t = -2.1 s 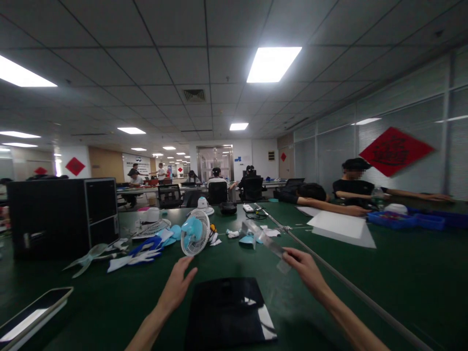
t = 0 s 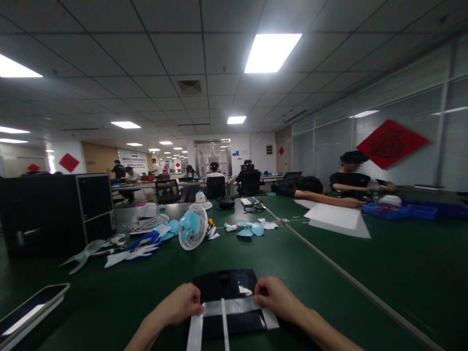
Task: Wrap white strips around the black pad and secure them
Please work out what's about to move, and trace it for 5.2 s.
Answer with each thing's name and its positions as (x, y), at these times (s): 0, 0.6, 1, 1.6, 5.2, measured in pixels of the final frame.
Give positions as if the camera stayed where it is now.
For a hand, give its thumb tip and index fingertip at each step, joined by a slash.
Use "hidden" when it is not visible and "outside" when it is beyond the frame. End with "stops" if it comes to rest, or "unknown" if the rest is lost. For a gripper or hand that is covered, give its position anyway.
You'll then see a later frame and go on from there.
left hand: (202, 309)/(198, 314) (208, 311)/(226, 315) (208, 310)/(226, 315) (212, 309)/(223, 316) (199, 311)/(211, 314)
right hand: (258, 298)/(255, 300) (255, 299)/(249, 299) outside/(218, 321) outside/(219, 321) unknown

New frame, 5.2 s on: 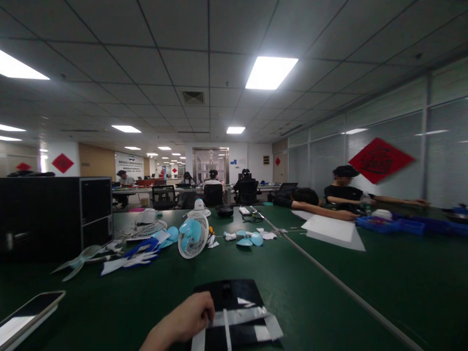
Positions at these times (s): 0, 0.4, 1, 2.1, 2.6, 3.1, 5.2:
black glossy pad: (231, 314) (231, 314) (229, 315) (334, 311) (334, 310) (334, 310) (338, 302)
joined translucent white strips: (230, 317) (228, 317) (318, 296) (318, 296) (318, 296) (317, 295) (276, 261)
left hand: (201, 322)/(213, 325) (202, 318)/(214, 321) (171, 284)/(174, 288) (170, 294)/(172, 291) stops

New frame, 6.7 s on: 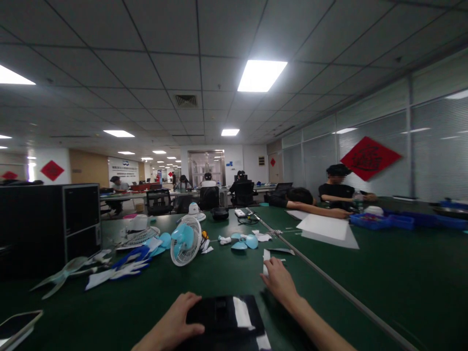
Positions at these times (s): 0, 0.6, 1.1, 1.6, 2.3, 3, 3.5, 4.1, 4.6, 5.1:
joined translucent white strips: (267, 258) (269, 260) (284, 243) (280, 237) (267, 242) (230, 252) (218, 276) (220, 326) (218, 331) (218, 332)
left hand: (202, 331)/(202, 297) (204, 333)/(202, 295) (205, 328)/(201, 294) (203, 327)/(201, 293) (201, 324)/(197, 290) (193, 310)/(193, 287) (178, 271)/(187, 276) (191, 331)/(180, 340) (186, 345)/(177, 349) (186, 346)/(194, 340)
right hand: (263, 273)/(262, 265) (274, 273)/(271, 277) (296, 257)/(293, 262) (294, 249)/(291, 250) (280, 248)/(277, 248) (261, 261)/(258, 264) (251, 276)/(249, 281) (256, 318)/(255, 319) (254, 325)/(250, 323) (254, 327)/(250, 323)

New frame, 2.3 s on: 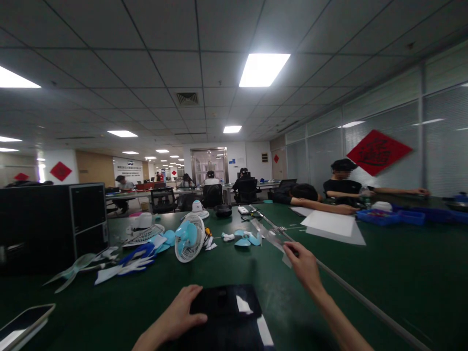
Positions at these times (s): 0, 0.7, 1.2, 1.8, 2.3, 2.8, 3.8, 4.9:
joined translucent white strips: (271, 239) (233, 249) (221, 272) (223, 321) (222, 326) stops
left hand: (205, 319)/(201, 286) (197, 305)/(197, 282) (182, 267)/(191, 273) (196, 326)/(185, 334) (191, 339)/(182, 343) (191, 339)/(199, 334) (211, 331)/(220, 341) (210, 331)/(220, 335)
right hand: (284, 245)/(281, 245) (265, 258)/(262, 261) (254, 272)/(253, 278) (260, 314)/(259, 315) (258, 321)/(254, 319) (258, 323)/(254, 318) outside outside/(213, 348)

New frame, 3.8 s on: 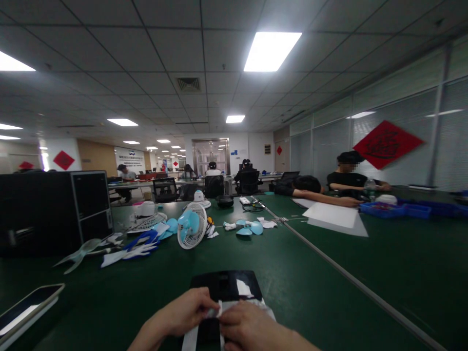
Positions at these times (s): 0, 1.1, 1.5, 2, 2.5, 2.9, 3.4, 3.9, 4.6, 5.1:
black glossy pad: (226, 306) (226, 306) (226, 306) (226, 306) (226, 306) (227, 306) (225, 305) (253, 287) (332, 291) (337, 292)
left hand: (213, 312)/(222, 321) (213, 312)/(222, 317) (204, 312)/(213, 313) (196, 317)/(203, 315) (189, 321)/(195, 318) (177, 280)/(178, 274) (176, 281)/(174, 273) stops
right hand: outside/(223, 344) outside/(215, 327) (228, 333)/(217, 320) (254, 307)/(247, 311) (262, 306)/(253, 307) (252, 289)/(246, 286) (223, 282)/(223, 274) (255, 264)/(256, 260) (340, 271)/(343, 277) (353, 292)/(358, 300)

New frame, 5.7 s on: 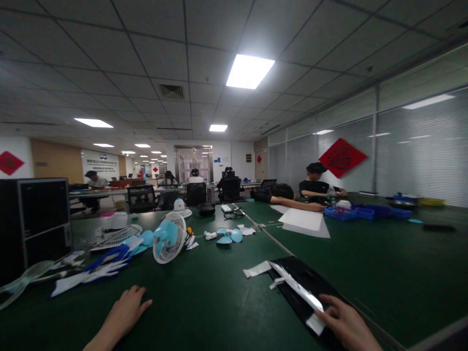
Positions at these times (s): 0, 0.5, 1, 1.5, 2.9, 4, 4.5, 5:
black glossy pad: (303, 292) (303, 292) (303, 292) (302, 293) (209, 311) (202, 309) stops
joined translucent white strips: (290, 281) (277, 254) (256, 246) (255, 255) (255, 255) (255, 249) (258, 242) (252, 230)
left hand: (148, 301)/(146, 291) (148, 301)/(146, 291) (148, 301)/(147, 291) (149, 301)/(146, 291) (156, 293)/(154, 285) (180, 308)/(177, 286) (180, 305)/(177, 284) (181, 305)/(177, 284)
right hand: (317, 305)/(313, 297) (299, 268)/(294, 269) (260, 255)/(257, 254) (295, 258)/(296, 257) (203, 287)/(203, 280) (250, 263)/(253, 256) (266, 255)/(263, 257) (259, 239)/(254, 238)

